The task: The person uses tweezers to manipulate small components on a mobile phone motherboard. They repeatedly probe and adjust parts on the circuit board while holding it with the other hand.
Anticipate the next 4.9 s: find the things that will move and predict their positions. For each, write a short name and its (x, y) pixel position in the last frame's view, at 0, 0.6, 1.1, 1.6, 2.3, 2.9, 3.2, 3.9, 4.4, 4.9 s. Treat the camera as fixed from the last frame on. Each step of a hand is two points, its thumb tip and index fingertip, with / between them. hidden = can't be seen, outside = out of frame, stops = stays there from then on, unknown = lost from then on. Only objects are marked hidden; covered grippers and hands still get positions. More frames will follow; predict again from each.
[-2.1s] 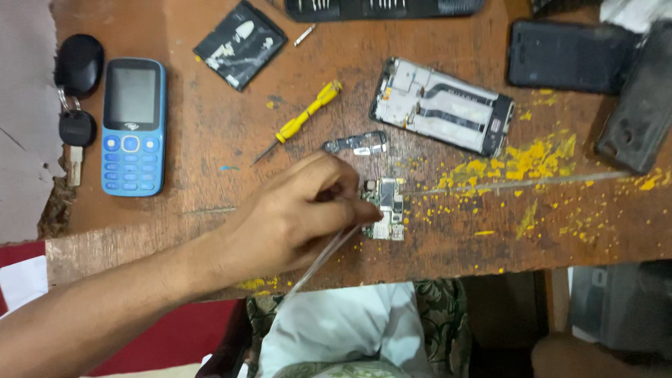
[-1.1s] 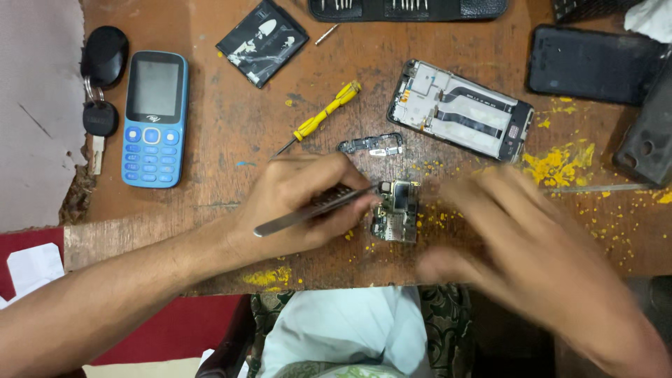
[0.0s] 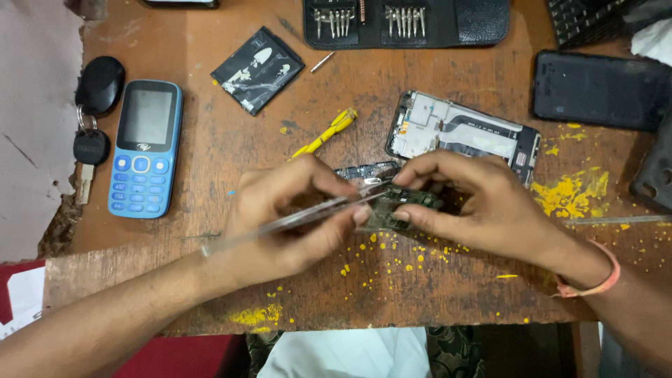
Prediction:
metal tweezers: (296, 219) (292, 236) (297, 251) (298, 262) (312, 288) (321, 291) (288, 292) (309, 278) (297, 244) (307, 269)
green phone motherboard: (404, 207) (418, 203) (420, 208) (404, 202) (413, 206) (414, 212) (424, 196) (417, 201) (421, 206) (422, 204)
left hand: (348, 217)/(343, 199) (346, 231)/(341, 211) (357, 235)/(342, 224) (354, 236)/(341, 230) (358, 268)/(350, 242) (372, 259)/(357, 241) (352, 256)/(341, 250) (360, 247)/(342, 238) (351, 241)/(348, 228) (361, 251)/(347, 234)
right hand: (406, 218)/(398, 182) (402, 216)/(395, 187) (403, 221)/(392, 193) (397, 216)/(384, 196) (403, 210)/(402, 197) (405, 218)/(407, 210) (408, 204)/(423, 194) (401, 206)/(415, 200) (405, 209)/(424, 203) (410, 209)/(427, 204)

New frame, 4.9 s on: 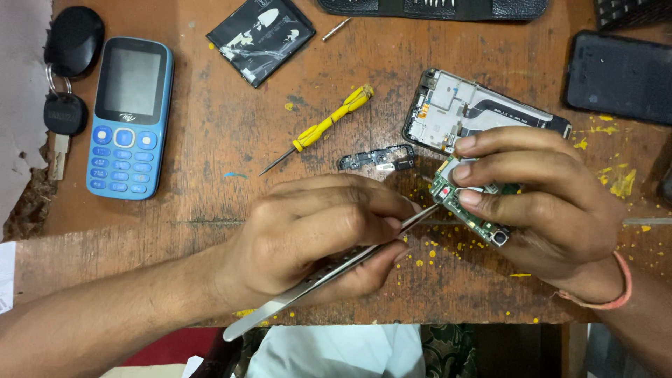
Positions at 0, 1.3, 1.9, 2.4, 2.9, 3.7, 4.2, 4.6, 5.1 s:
metal tweezers: (334, 271) (336, 286) (330, 287) (316, 275) (320, 287) (319, 253) (327, 259) stops
green phone motherboard: (471, 202) (463, 210) (463, 212) (470, 215) stops
left hand: (398, 253)/(385, 234) (388, 245)/(370, 239) (394, 240)/(377, 234) (391, 243)/(369, 239) (390, 258)/(369, 250) (384, 265)/(372, 247) (390, 262)/(378, 243) (396, 256)/(385, 239) (397, 259)/(388, 243)
right hand: (449, 203)/(472, 201) (438, 212)/(460, 212) (437, 218)/(458, 217) (451, 220)/(474, 218) (451, 223)/(479, 222) (440, 217)/(478, 204) (440, 216)/(474, 202) (442, 215)/(476, 201) (440, 211)/(473, 201)

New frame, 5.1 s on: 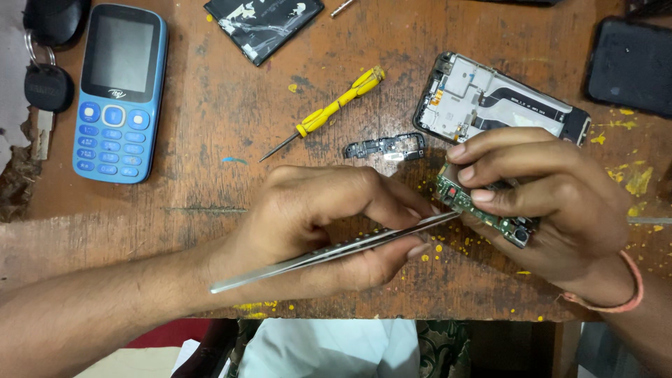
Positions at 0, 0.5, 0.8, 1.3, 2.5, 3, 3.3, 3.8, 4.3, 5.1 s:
metal tweezers: (337, 252) (334, 253) (335, 254) (318, 247) (308, 243) (310, 245) (309, 251) (325, 267) (332, 269) (316, 238)
green phone motherboard: (484, 207) (481, 206) (479, 206) (463, 206) (451, 210) (450, 212) (449, 215) (450, 216) (460, 210) (469, 203)
left hand: (409, 254)/(400, 238) (404, 253)/(393, 239) (415, 252)/(407, 241) (401, 227)/(382, 211) (368, 226)/(356, 216) (368, 239)/(355, 228) (379, 233)/(364, 225) (384, 228)/(384, 214) (396, 230)/(386, 221) (390, 222)/(389, 189)
right hand: (451, 205)/(489, 196) (450, 205)/(486, 200) (448, 209)/(483, 202) (434, 208)/(457, 198) (420, 213)/(416, 184) (422, 213)/(416, 187) (420, 213)/(416, 191) (420, 219)/(416, 188) (428, 209)/(427, 185) (432, 204)/(433, 179)

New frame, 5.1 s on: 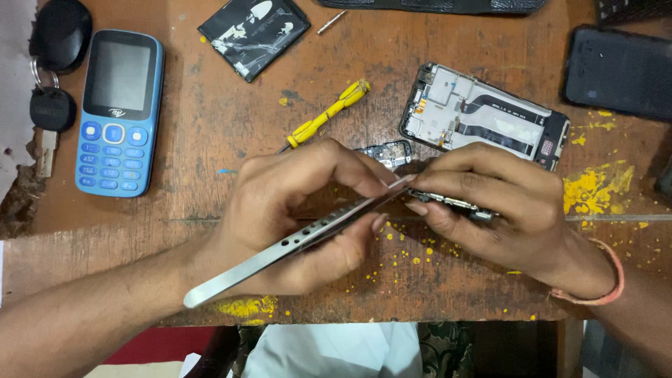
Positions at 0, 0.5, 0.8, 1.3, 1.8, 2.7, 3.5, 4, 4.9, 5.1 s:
metal tweezers: (300, 240) (299, 246) (298, 234) (312, 250) (312, 273) (351, 298) (357, 275) (344, 268) (320, 204) (318, 190)
green phone motherboard: (453, 205) (449, 207) (435, 215) (443, 198) (451, 210) (444, 219) (446, 221) (445, 221) (446, 210) (445, 206)
left hand: (370, 224)/(368, 193) (372, 227)/(374, 205) (354, 229)/(359, 210) (377, 230)/(363, 211) (393, 269)/(387, 235) (384, 286)/(387, 253) (398, 270)/(399, 239) (389, 260)/(400, 230) (383, 232)/(381, 216) (381, 219)/(379, 204)
right hand: (418, 208)/(417, 183) (418, 210)/(414, 186) (414, 213)/(414, 188) (422, 201)/(433, 179) (429, 211)/(436, 196) (417, 236)/(417, 207) (442, 234)/(402, 197) (436, 230)/(405, 201) (422, 222)/(408, 201) (423, 222)/(409, 197)

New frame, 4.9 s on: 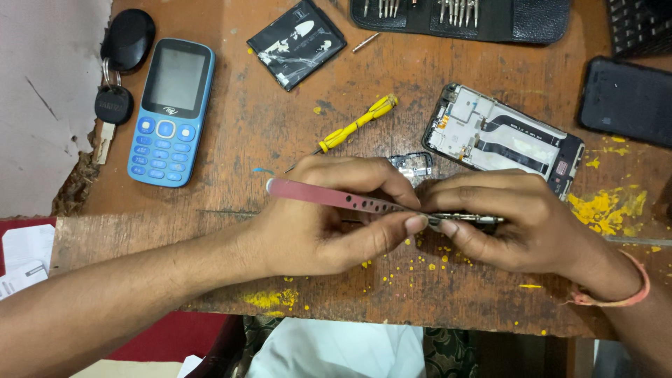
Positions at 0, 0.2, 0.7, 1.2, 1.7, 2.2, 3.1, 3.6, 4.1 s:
metal tweezers: (352, 202) (350, 189) (347, 183) (349, 179) (335, 177) (342, 219) (349, 220) (356, 224) (355, 233)
green phone motherboard: (464, 218) (464, 214) (460, 217) (462, 216) (465, 211) (476, 205) (484, 205) (481, 207) (479, 209)
left hand: (408, 229)/(406, 216) (407, 218)/(404, 206) (403, 213)/(400, 205) (403, 210)/(403, 200) (388, 196)/(384, 192) (401, 231)/(400, 208) (404, 233)/(395, 206) (410, 234)/(402, 207) (411, 234)/(404, 213)
right hand: (441, 229)/(429, 209) (442, 229)/(429, 205) (444, 232)/(431, 207) (437, 231)/(431, 208) (436, 225)/(433, 204) (446, 218)/(439, 198) (472, 198)/(455, 198) (466, 202)/(450, 197) (463, 202)/(452, 193)

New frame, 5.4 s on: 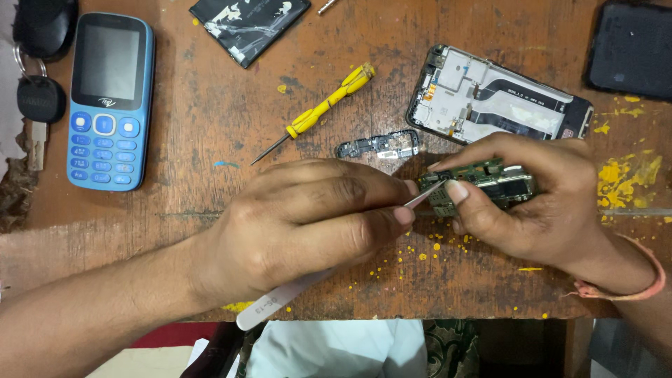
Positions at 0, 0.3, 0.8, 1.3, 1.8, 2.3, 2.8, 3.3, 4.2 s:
metal tweezers: (342, 255) (343, 256) (354, 260) (340, 245) (294, 200) (310, 232) (315, 234) (323, 240) (328, 233)
left hand: (391, 245)/(396, 222) (393, 247)/(403, 218) (391, 240)/(399, 211) (388, 233)/(385, 206) (391, 181)/(379, 170) (378, 226)/(364, 198) (384, 229)/(366, 202) (390, 239)/(377, 204) (391, 232)/(377, 208)
right hand: (457, 187)/(450, 167) (453, 189)/(446, 169) (440, 190)/(439, 170) (441, 188)/(440, 172) (450, 191)/(442, 176) (455, 199)/(444, 181) (457, 194)/(448, 179) (460, 183)/(448, 179) (461, 184)/(450, 186)

